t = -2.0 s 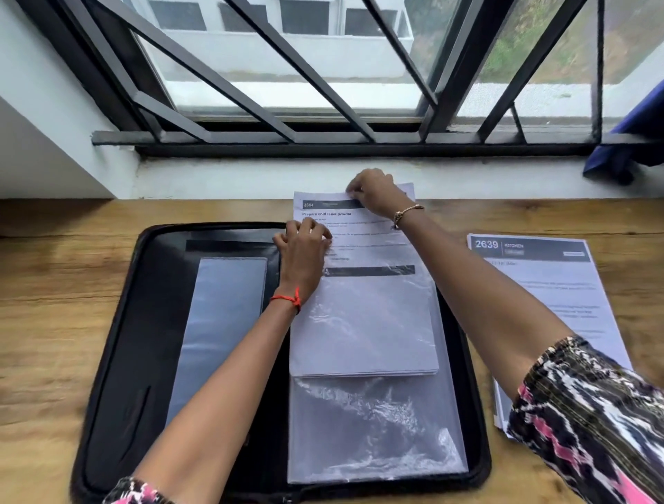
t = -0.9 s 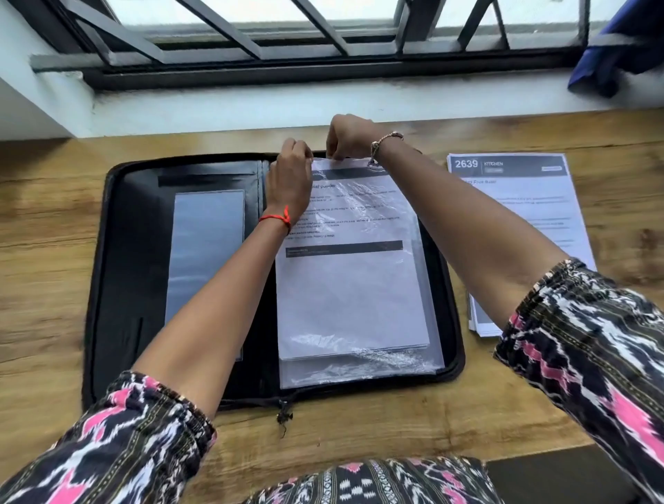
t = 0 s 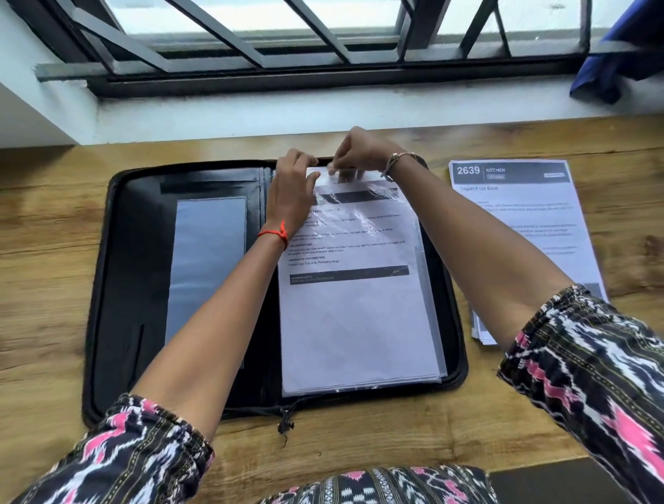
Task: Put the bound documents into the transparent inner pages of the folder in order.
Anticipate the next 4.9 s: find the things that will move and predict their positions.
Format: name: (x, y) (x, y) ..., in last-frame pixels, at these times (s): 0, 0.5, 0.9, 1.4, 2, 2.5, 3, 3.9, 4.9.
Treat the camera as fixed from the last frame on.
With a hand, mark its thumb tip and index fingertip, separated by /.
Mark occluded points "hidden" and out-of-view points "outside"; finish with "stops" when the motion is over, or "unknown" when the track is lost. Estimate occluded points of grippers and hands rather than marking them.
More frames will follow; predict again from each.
white document with thin dark stripes: (354, 281) (354, 280) (354, 280) (354, 280) (354, 280) (354, 280) (354, 280) (352, 289) (193, 297)
transparent plastic sleeve: (356, 275) (354, 274) (354, 274) (354, 274) (354, 274) (354, 274) (354, 274) (353, 284) (194, 291)
left hand: (315, 170)/(311, 161) (318, 248)/(302, 212) (308, 270)/(294, 235) (312, 276)/(298, 240) (297, 262)/(287, 229) (300, 264)/(287, 231) (297, 260)/(284, 231) (295, 277)/(280, 252) (129, 286)/(134, 252)
right hand: (330, 167)/(332, 172) (339, 216)/(344, 187) (318, 282)/(327, 246) (380, 273)/(409, 243) (296, 223)/(298, 191) (367, 221)/(391, 194) (401, 265)/(424, 248) (414, 263)/(414, 271) (254, 278)/(275, 253)

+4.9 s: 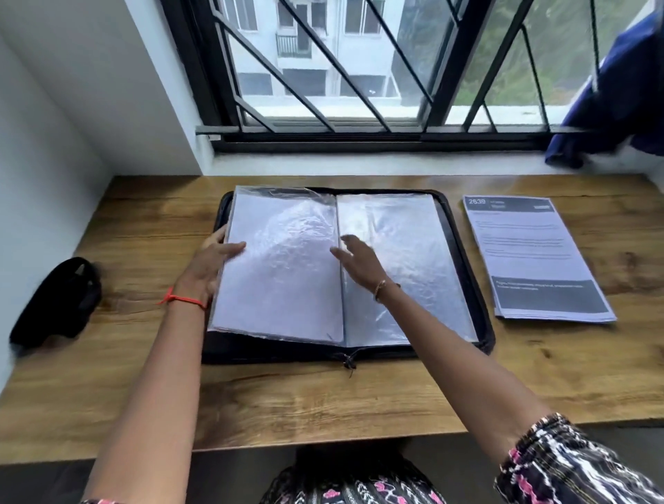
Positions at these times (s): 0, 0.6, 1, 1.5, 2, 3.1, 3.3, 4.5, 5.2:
2639 Kitchen document: (531, 253) (531, 253) (531, 253) (531, 253) (525, 257) (528, 260) (530, 257) (462, 229) (457, 221)
left hand: (247, 247)/(249, 229) (284, 272)/(267, 243) (285, 271)/(257, 246) (417, 234)/(399, 215) (482, 241)/(483, 244) (504, 251)/(495, 220) (502, 248)/(497, 210) (360, 211)/(358, 200) (357, 201)/(357, 199)
right hand: (330, 250)/(342, 241) (310, 282)/(328, 250) (312, 278)/(337, 246) (476, 223)/(481, 221) (568, 246)/(569, 244) (563, 245)/(565, 246) (568, 235)/(571, 239) (486, 209)/(476, 206) (482, 203)/(472, 206)

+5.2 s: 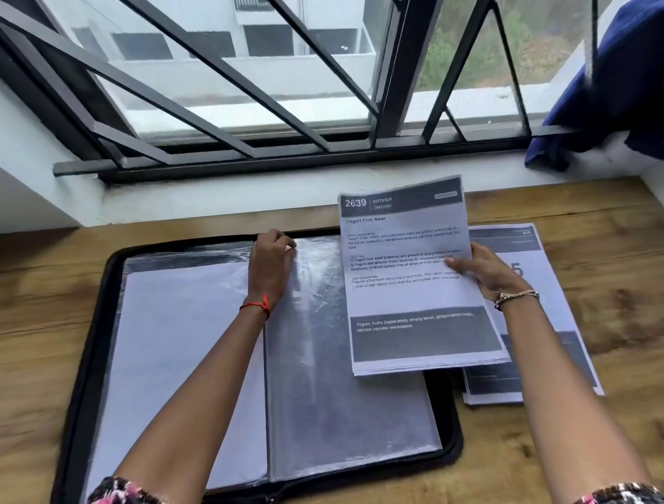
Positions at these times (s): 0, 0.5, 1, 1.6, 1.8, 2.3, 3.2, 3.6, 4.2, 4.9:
2639 Kitchen document: (415, 275) (396, 189) (320, 147) (286, 154) (282, 151) (278, 157) (288, 164) (302, 165) (313, 209) (325, 245)
transparent plastic sleeve: (344, 353) (346, 352) (345, 348) (344, 350) (346, 347) (344, 343) stops
left hand: (289, 251)/(290, 247) (285, 256)/(289, 256) (281, 263)/(284, 261) (306, 258)/(302, 255) (340, 259)/(337, 255) (357, 245)/(361, 248) (350, 232)/(355, 234) (368, 237)/(368, 238) (361, 231)/(370, 231) (311, 242)/(315, 244)
right hand: (444, 262)/(436, 250) (432, 195)/(436, 177) (359, 131)/(352, 103) (320, 140)/(321, 123) (317, 140)/(318, 121) (310, 143)/(307, 120) (321, 153)/(322, 134) (338, 156)/(341, 134) (345, 203)/(344, 191) (358, 187)/(354, 177)

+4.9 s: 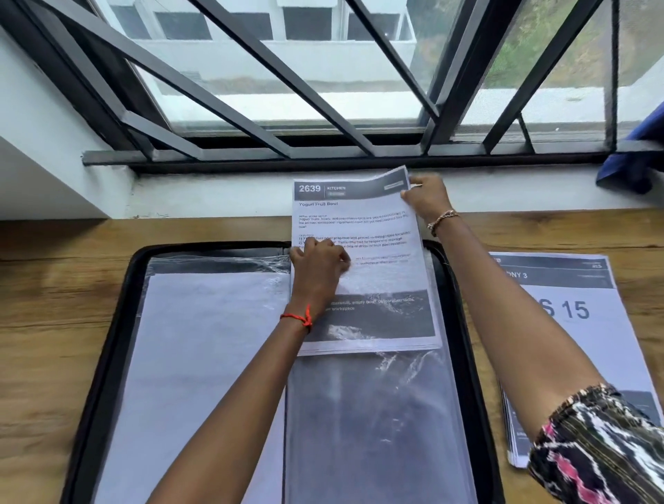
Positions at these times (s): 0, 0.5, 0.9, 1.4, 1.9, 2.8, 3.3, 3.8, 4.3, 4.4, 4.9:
2639 Kitchen document: (360, 260) (366, 287) (362, 295) (363, 337) (364, 332) (375, 371) (379, 379) (372, 384) (370, 390) stops
left hand: (346, 257)/(350, 258) (349, 258)/(350, 256) (320, 256)/(322, 254) (320, 260)/(322, 259) (387, 350)/(370, 286) (395, 344)/(373, 280) (395, 343)/(368, 277) (385, 325)/(360, 267) (302, 309)/(297, 281) (276, 319)/(274, 293) (304, 385)/(296, 343)
right hand: (402, 196)/(398, 185) (409, 210)/(412, 204) (343, 206)/(338, 204) (358, 236)/(347, 243) (353, 236)/(343, 232) (362, 249)/(343, 254) (363, 255)/(356, 260) (351, 257)/(356, 267) (321, 299)/(325, 277) (299, 332)/(309, 298) (335, 421)/(352, 355)

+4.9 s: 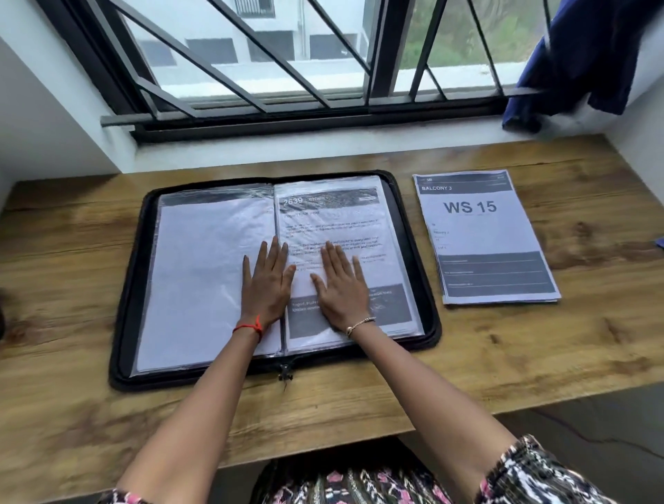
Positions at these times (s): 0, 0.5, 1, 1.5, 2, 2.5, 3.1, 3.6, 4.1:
2639 Kitchen document: (342, 264) (342, 264) (342, 264) (331, 264) (224, 254) (212, 277) stops
transparent plastic sleeve: (342, 259) (342, 259) (342, 259) (332, 259) (225, 247) (212, 272) stops
transparent plastic sleeve: hidden hidden hidden hidden (221, 254) (207, 274) (208, 273) (210, 269) (210, 264)
left hand: (290, 265)/(283, 241) (296, 269)/(284, 242) (297, 273)/(285, 242) (296, 266)/(285, 242) (198, 180)/(220, 203) (157, 270)/(157, 244) (178, 262)/(153, 244) (157, 254)/(158, 255) (185, 193)/(197, 204)
right hand: (314, 273)/(325, 243) (370, 277)/(394, 250) (386, 263)/(401, 262) (367, 242)/(375, 241) (180, 223)/(187, 229) (240, 270)/(262, 242) (214, 292)/(249, 246) (214, 292)/(248, 246) (256, 259)/(270, 240)

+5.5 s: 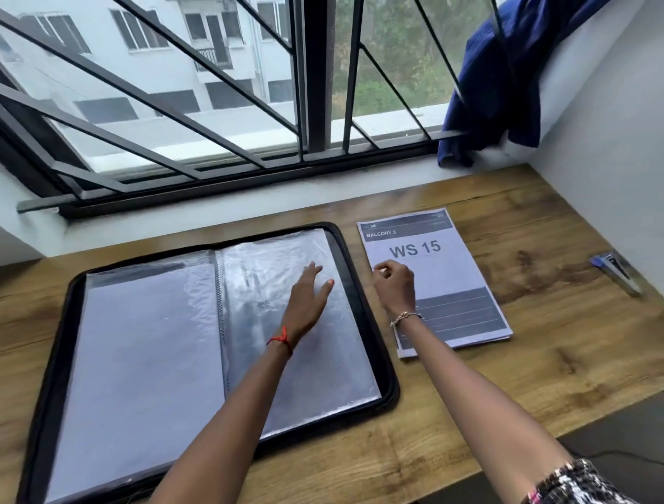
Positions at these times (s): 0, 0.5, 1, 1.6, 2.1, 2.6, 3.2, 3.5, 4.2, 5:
WS 15 Balcony document: (430, 279) (427, 279) (429, 273) (329, 269) (305, 263) (338, 240) (333, 223) (308, 154) (234, 157) (200, 165)
left hand: (330, 279)/(322, 265) (382, 263)/(385, 267) (385, 271)/(383, 241) (279, 269)/(277, 245) (250, 257)/(249, 242) (239, 251)/(239, 245) (236, 249)/(238, 249) (236, 259)/(237, 257) (235, 264)/(234, 260) (232, 250)/(235, 244)
right hand: (377, 272)/(373, 273) (441, 263)/(467, 262) (451, 256)/(456, 264) (358, 260)/(353, 248) (327, 252)/(325, 242) (355, 239)/(353, 223) (355, 227)/(353, 208) (332, 160)/(341, 147) (263, 149)/(258, 132) (222, 153)/(209, 143)

